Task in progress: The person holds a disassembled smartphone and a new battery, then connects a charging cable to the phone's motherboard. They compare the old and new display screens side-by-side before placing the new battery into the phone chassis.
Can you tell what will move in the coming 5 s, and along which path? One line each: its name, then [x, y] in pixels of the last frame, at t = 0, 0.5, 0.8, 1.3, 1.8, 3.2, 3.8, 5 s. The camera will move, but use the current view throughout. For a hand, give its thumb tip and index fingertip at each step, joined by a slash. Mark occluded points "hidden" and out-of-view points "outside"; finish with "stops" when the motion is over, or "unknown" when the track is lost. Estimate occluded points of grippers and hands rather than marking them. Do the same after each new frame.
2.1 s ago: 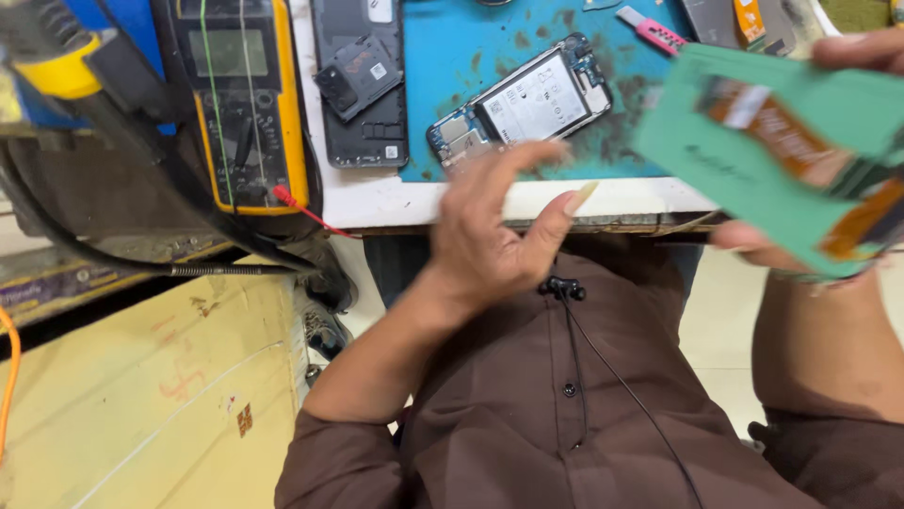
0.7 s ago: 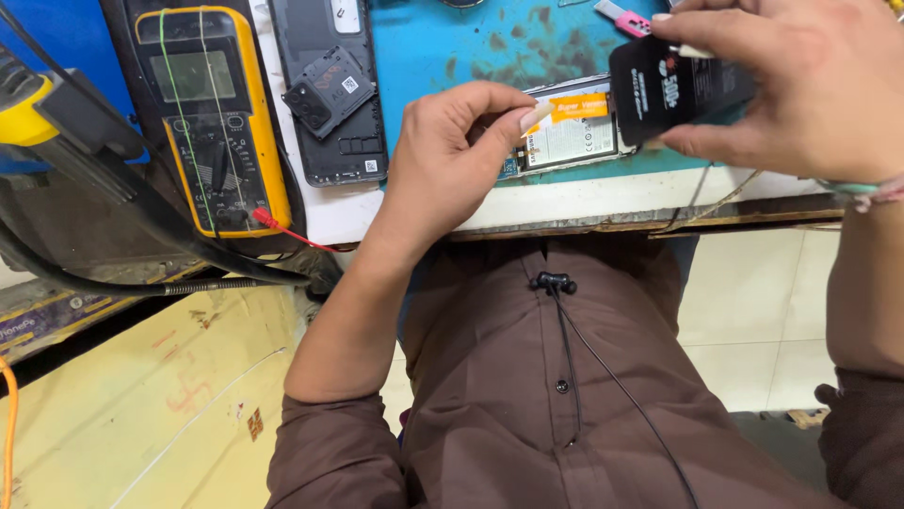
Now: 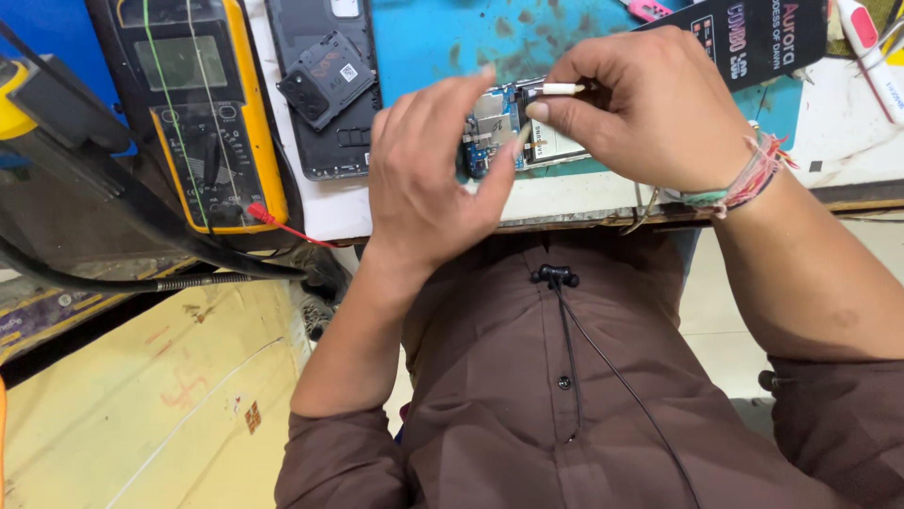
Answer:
braided charging cable with white plug: [561, 89] [545, 78] [540, 78] [532, 85] [534, 83] [524, 69] [533, 63] [539, 45]
left hand: [513, 143]/[484, 77] [528, 171]/[492, 130] [528, 169]/[494, 127] [527, 168]/[492, 127] [528, 167]/[494, 128] [517, 168]/[497, 128] stops
right hand: [536, 108]/[555, 88] [521, 102]/[561, 96] [518, 100]/[567, 92] [511, 104]/[556, 97] [514, 103]/[546, 91] [512, 105]/[541, 81] [511, 108]/[531, 69] [513, 88]/[540, 56]

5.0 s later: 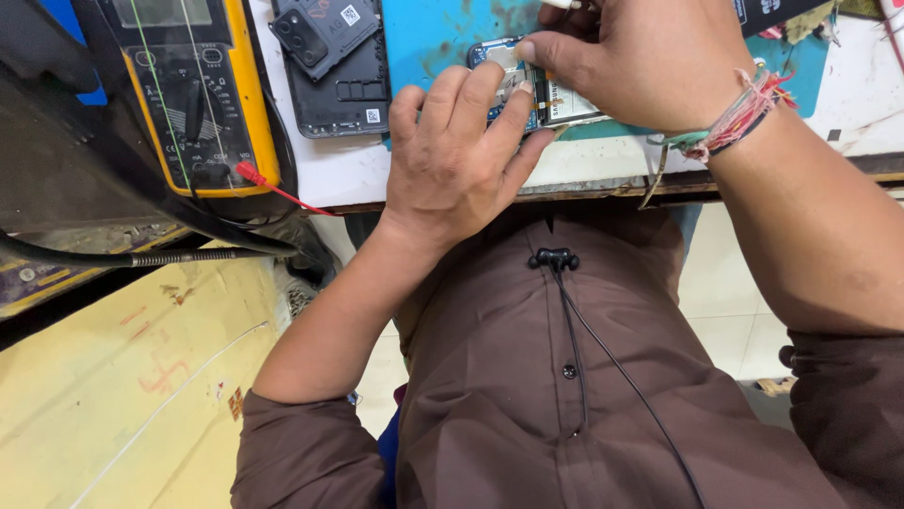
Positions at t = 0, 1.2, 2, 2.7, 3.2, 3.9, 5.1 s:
replacement phone display with black film and green back: [770, 10] [765, 14] [775, 15] [767, 15] [748, 12] [756, 18] outside
opened smartphone chassis with battery and motherboard: [551, 89] [551, 88] [558, 88] [559, 87] [547, 90] [550, 87] [532, 81]
braided charging cable with white plug: [559, 4] [560, 10] [664, 173] [666, 174] [548, 3] [663, 180] [551, 97]
left hand: [537, 137]/[516, 96] [538, 136]/[516, 91] [540, 140]/[521, 95] [541, 138]/[523, 93] [537, 139]/[518, 94] [536, 140]/[515, 95] [525, 142]/[508, 121]
right hand: [530, 51]/[559, 18] [536, 54]/[560, 33] [533, 53]/[560, 31] [541, 51]/[568, 29] [542, 52]/[561, 9] [540, 48]/[564, 25] [565, 107]/[547, 60]

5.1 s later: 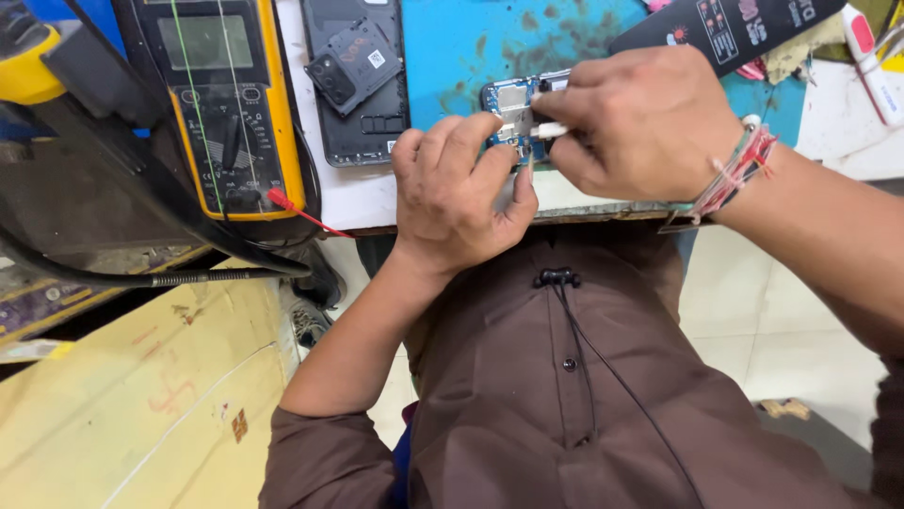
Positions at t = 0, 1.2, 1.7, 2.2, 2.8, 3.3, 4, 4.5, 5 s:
opened smartphone chassis with battery and motherboard: [531, 116] [563, 98] [540, 116] [555, 122] [564, 124] [564, 118] [567, 111] [578, 124] [567, 116]
braided charging cable with white plug: [549, 130] [545, 156] [535, 153] [542, 43] [530, 45] [531, 42] [690, 190] [590, 226] [574, 216]
left hand: [526, 171]/[509, 152] [503, 162]/[512, 125] [479, 163]/[497, 125] [530, 167]/[509, 126] [533, 173]/[511, 133] [533, 165]/[511, 125] [550, 170]/[518, 95] [542, 193]/[517, 122] [540, 210]/[522, 129]
right hand: [562, 139]/[545, 97] [562, 165]/[548, 95] [558, 152]/[555, 119] [527, 82]/[550, 56] [522, 86]/[532, 47] [525, 83]/[519, 43] [580, 32]/[588, 13] [597, 214]/[570, 179] [585, 214]/[564, 169]

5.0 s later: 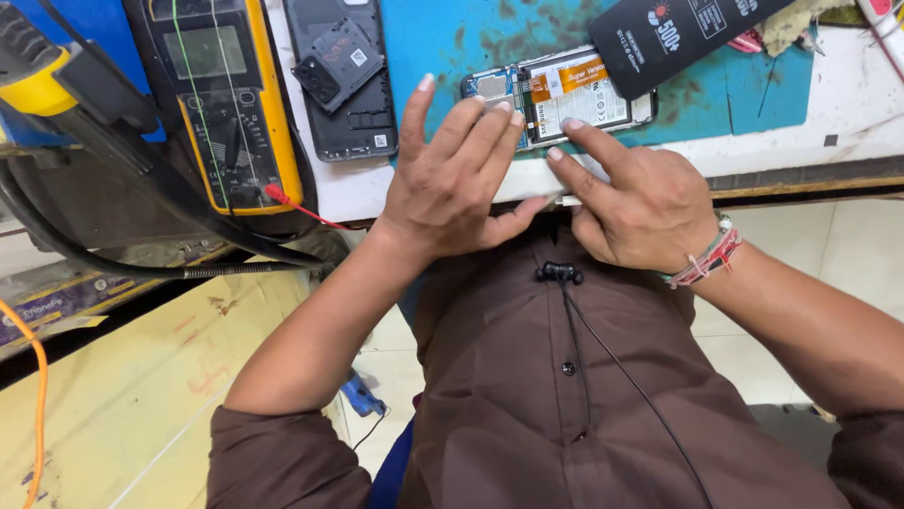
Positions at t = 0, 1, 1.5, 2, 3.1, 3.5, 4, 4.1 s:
left hand: [534, 195]/[510, 113] [522, 211]/[512, 120] [527, 210]/[507, 148] [530, 204]/[508, 147] stops

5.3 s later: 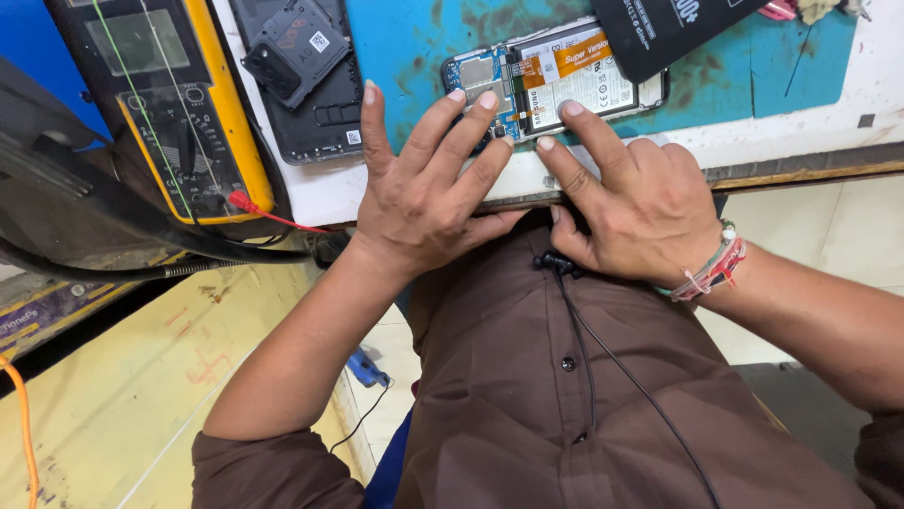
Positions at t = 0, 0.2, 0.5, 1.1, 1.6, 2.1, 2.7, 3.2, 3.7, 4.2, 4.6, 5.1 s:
replacement phone display with black film and green back: [685, 18] [685, 18] [685, 18] [685, 18] [685, 18] [685, 18] [685, 18] [685, 18] outside outside [519, 77] [520, 117]
opened smartphone chassis with battery and motherboard: [554, 83] [557, 82] [556, 78] [556, 79] [556, 80] [554, 81] [558, 64] [667, 32] stops
braided charging cable with white plug: hidden hidden hidden hidden hidden [558, 213] [562, 206] [567, 213] [630, 254] [745, 156] [716, 9] outside
left hand: [522, 207]/[492, 146] [517, 206]/[493, 149] [517, 204]/[494, 148] [517, 206]/[495, 150] [517, 206]/[494, 150] [514, 207]/[494, 148] [516, 198]/[491, 150] [528, 205]/[490, 147] [718, 65]/outside [628, 91]/outside [612, 131]/outside [614, 140]/outside
right hand: [564, 208]/[546, 143] [566, 206]/[548, 143] [566, 205]/[547, 142] [566, 206]/[548, 142] [565, 207]/[547, 143] [564, 212]/[548, 146] [564, 212]/[565, 180] [567, 216]/[572, 184] [601, 230]/[626, 226] [713, 134]/[730, 124] [687, 16]/outside [678, 21]/outside

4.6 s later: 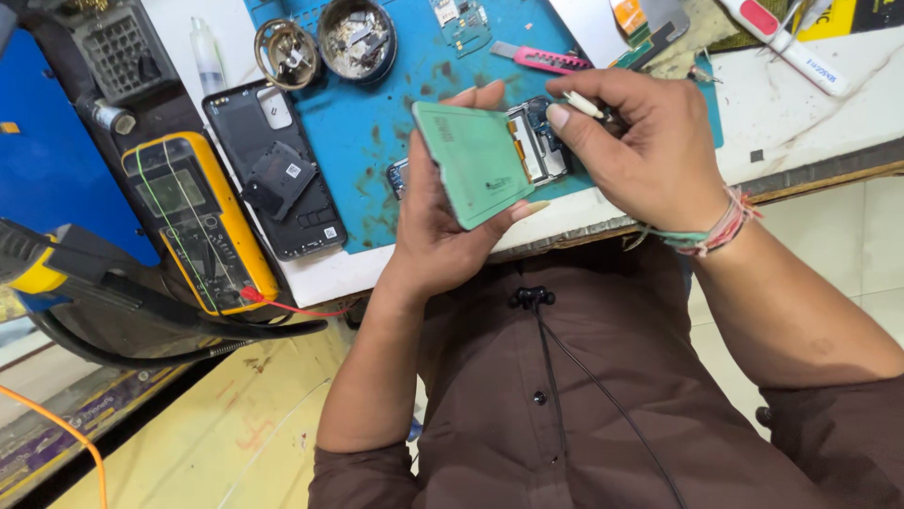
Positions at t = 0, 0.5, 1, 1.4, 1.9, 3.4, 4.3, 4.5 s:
replacement phone display with black film and green back: [473, 160] [483, 193] [519, 219] [573, 198] [659, 87] [662, 77] stops
opened smartphone chassis with battery and motherboard: [534, 147] [534, 147] [534, 147] [534, 147] [534, 147] [463, 176] stops
braided charging cable with white plug: [583, 105] [575, 99] [543, 111] [541, 120] [627, 221] [632, 220] stops
left hand: [526, 209]/[461, 110] [525, 218]/[455, 125] [536, 232]/[477, 150] [540, 226]/[496, 127] [555, 208]/[457, 107] [472, 219]/[412, 176] [470, 220]/[433, 178] [473, 221]/[434, 177]
right hand: [560, 115]/[559, 91] [556, 119]/[550, 94] [517, 138]/[520, 116] [522, 136]/[542, 106] [655, 101]/[665, 86] [670, 73]/[672, 72] stops

